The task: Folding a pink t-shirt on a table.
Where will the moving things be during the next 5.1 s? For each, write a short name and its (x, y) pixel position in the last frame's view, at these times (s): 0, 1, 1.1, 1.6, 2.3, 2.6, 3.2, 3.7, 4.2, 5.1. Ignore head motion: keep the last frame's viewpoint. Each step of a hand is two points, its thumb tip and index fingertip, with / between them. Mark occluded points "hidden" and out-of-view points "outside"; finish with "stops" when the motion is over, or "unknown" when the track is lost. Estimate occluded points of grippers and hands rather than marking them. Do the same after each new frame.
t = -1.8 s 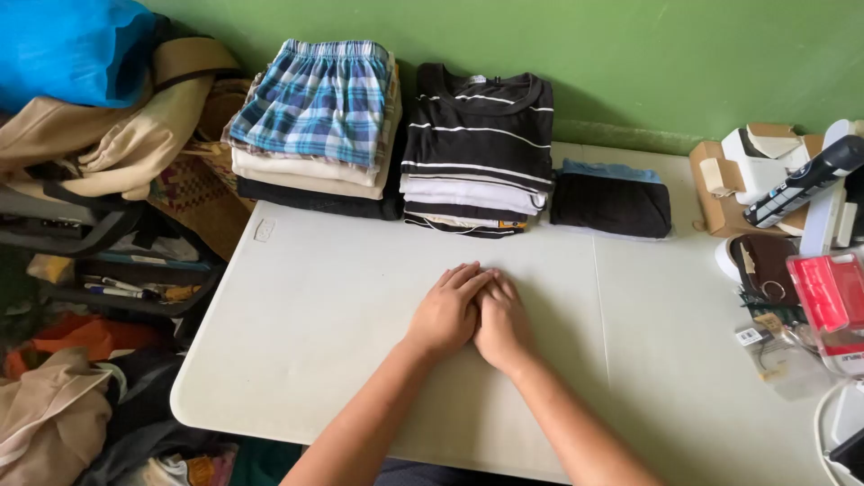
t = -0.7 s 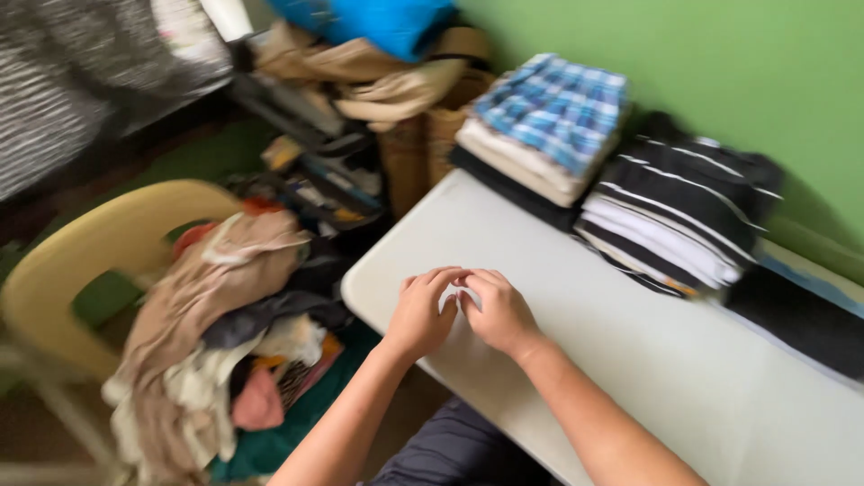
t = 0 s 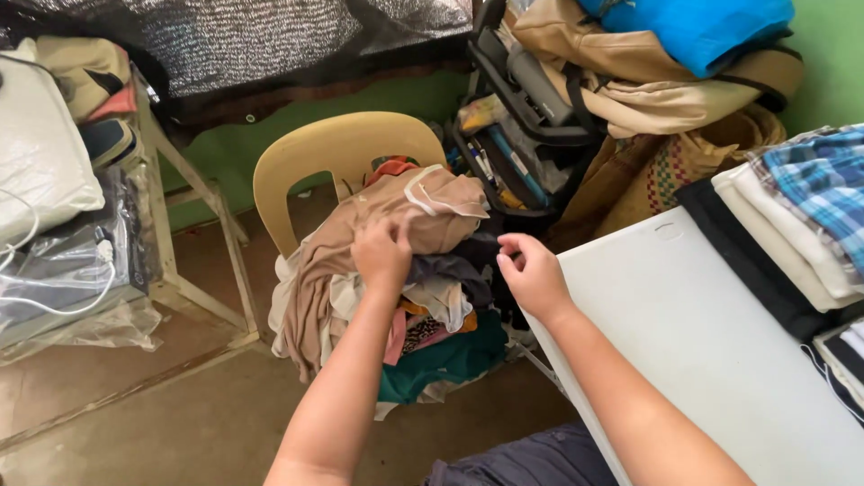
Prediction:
pink t-shirt: (378, 223) (494, 172) (521, 166) (728, 329) outside outside outside outside outside outside
left hand: (408, 221)/(395, 229) (471, 245)/(416, 205) (459, 261)/(413, 216) (472, 203)/(490, 197) outside outside outside outside outside outside
right hand: (502, 255)/(501, 240) (577, 148)/(519, 129) (627, 145)/(561, 116) outside outside outside outside outside outside outside

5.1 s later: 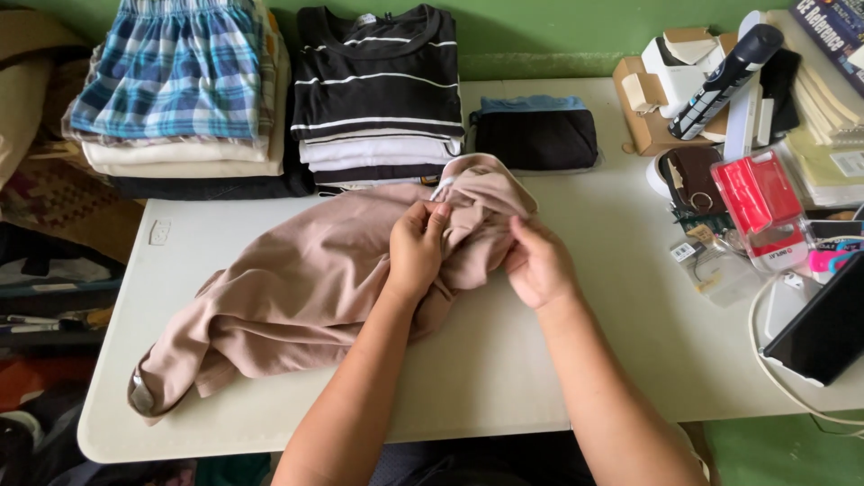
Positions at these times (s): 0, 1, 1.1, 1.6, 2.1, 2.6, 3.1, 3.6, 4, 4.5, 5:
left hand: (449, 209)/(453, 217) (450, 218)/(462, 209) (439, 210)/(457, 205) (392, 199)/(407, 213) (482, 238)/(466, 232) (487, 257)/(461, 242) (450, 223)/(439, 227) (469, 250)/(464, 236) (491, 266)/(477, 216) (295, 202)/(315, 185) (464, 232)/(466, 213)
right hand: (517, 221)/(504, 203) (483, 233)/(497, 229) (482, 241)/(488, 237) (550, 214)/(546, 215) (482, 246)/(483, 236) (553, 204)/(537, 199) (483, 243)/(489, 229) (579, 207)/(562, 197) (544, 225)/(515, 218) (532, 215)/(528, 214) (535, 236)/(537, 206)

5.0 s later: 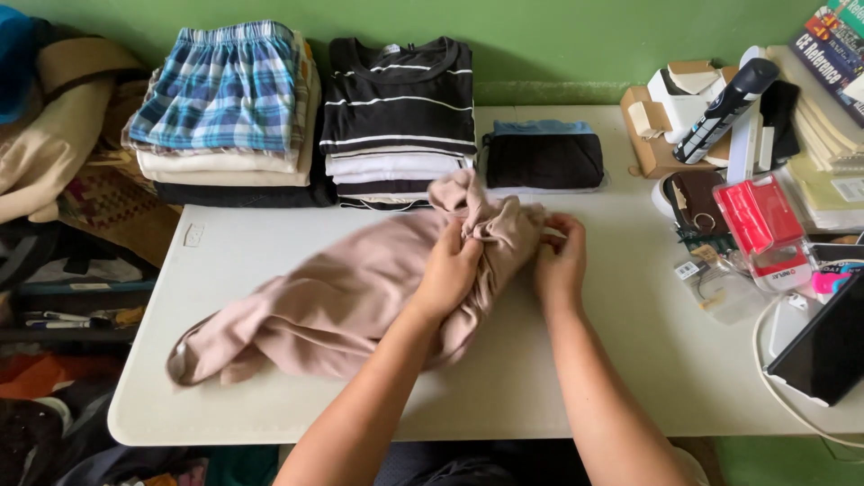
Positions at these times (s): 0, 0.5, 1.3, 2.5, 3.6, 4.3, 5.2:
pink t-shirt: (367, 286) (423, 299) (433, 275) (387, 269) (384, 264) stops
left hand: (477, 237)/(479, 220) (395, 210)/(395, 195) (454, 371)/(427, 317) (459, 224)/(447, 232) (482, 247)/(474, 242) (454, 225)/(453, 221) (482, 246)/(476, 242)
right hand: (546, 246)/(548, 218) (546, 225)/(526, 225) (579, 232)/(557, 215) (567, 226)/(582, 219) (573, 224)/(584, 223) (568, 220)/(542, 216) (532, 238)/(546, 236)

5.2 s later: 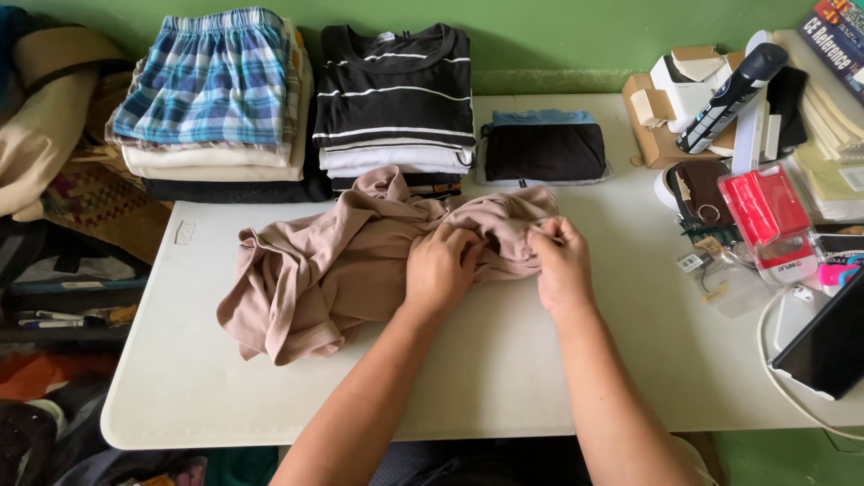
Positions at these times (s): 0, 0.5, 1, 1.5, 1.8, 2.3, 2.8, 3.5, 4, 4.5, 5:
pink t-shirt: (375, 263) (374, 262) (421, 270) (449, 297) (440, 301) (444, 300) (407, 282) (431, 278) (429, 267) (441, 274) (441, 281)
left hand: (478, 247)/(472, 242) (443, 229)/(436, 227) (425, 223)/(406, 188) (380, 318)/(345, 296) (402, 246)/(354, 219) (300, 262)/(312, 245) (231, 253)/(210, 252) (272, 271)/(290, 298) (326, 324)/(307, 310) (343, 345)/(335, 344) (358, 301)/(359, 319)
right hand: (530, 237)/(544, 235) (566, 223)/(564, 229) (590, 261)/(606, 233) (620, 291)/(625, 285) (584, 249)/(617, 231) (635, 249)/(635, 236) (549, 267)/(567, 259) (671, 214)/(656, 231) (534, 298)/(545, 270) (629, 233)/(614, 229) (535, 326)/(556, 280)

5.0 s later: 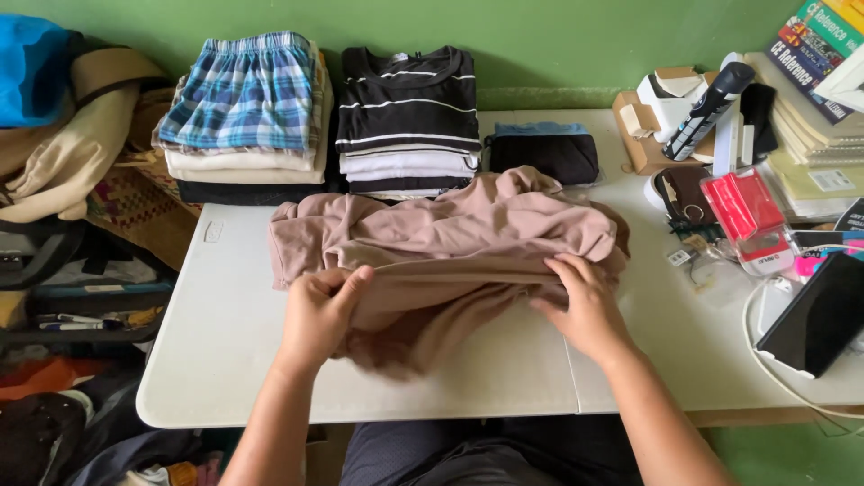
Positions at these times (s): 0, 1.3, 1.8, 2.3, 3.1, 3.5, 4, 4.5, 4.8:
pink t-shirt: (445, 263) (470, 258) (476, 251) (478, 250) (481, 255) (455, 261) (464, 272) (447, 275) (447, 279)
left hand: (371, 276)/(371, 296) (257, 223)/(303, 217) (266, 211)/(296, 218) (264, 227)/(284, 224) (277, 248)/(303, 254) (212, 213)/(245, 217) (295, 299)/(290, 303) (300, 290)/(305, 303) (299, 294)/(300, 310)
right hand: (531, 308)/(550, 264) (679, 253)/(682, 260) (721, 223)/(701, 215) (697, 245)/(699, 254) (724, 224)/(703, 225) (674, 287)/(656, 269) (702, 241)/(689, 237) (615, 277)/(609, 265) (625, 280)/(617, 267)

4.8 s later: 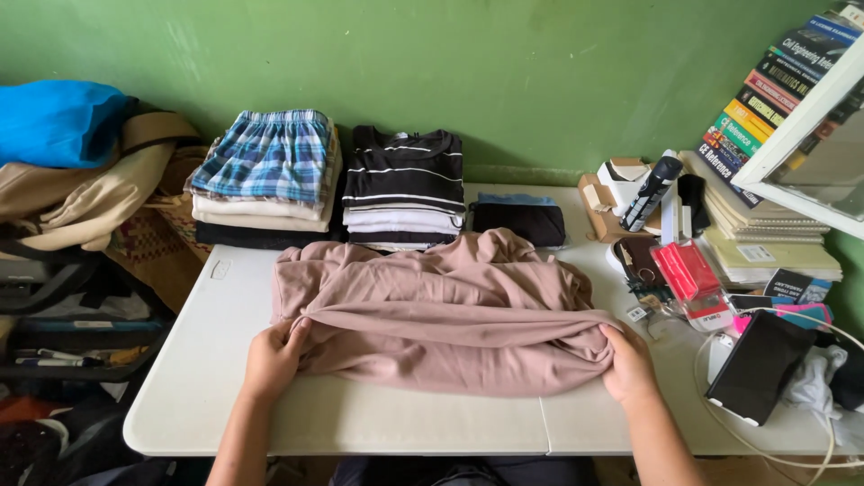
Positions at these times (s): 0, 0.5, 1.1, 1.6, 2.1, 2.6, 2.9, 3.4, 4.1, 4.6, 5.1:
pink t-shirt: (443, 317) (445, 320) (445, 317) (434, 282) (465, 296) (474, 290) (478, 291) (466, 286) (464, 270) (455, 277) (476, 278)
left hand: (308, 322)/(305, 338) (272, 319)/(293, 331) (265, 302)/(289, 296) (240, 226)/(267, 223) (321, 287)/(322, 297) (330, 274)/(342, 267) (325, 248)/(333, 254) (315, 264)/(327, 264) (311, 223)/(328, 220) (315, 201)/(335, 202) (357, 296)/(351, 282)
right hand: (604, 328)/(596, 316) (620, 332)/(607, 322) (633, 295)/(618, 292) (588, 308)/(588, 303) (654, 270)/(635, 265) (660, 253)/(646, 253) (667, 245)/(636, 240) (648, 258)/(629, 254) (630, 267)/(621, 265) (589, 291)/(581, 264) (633, 238)/(618, 227)

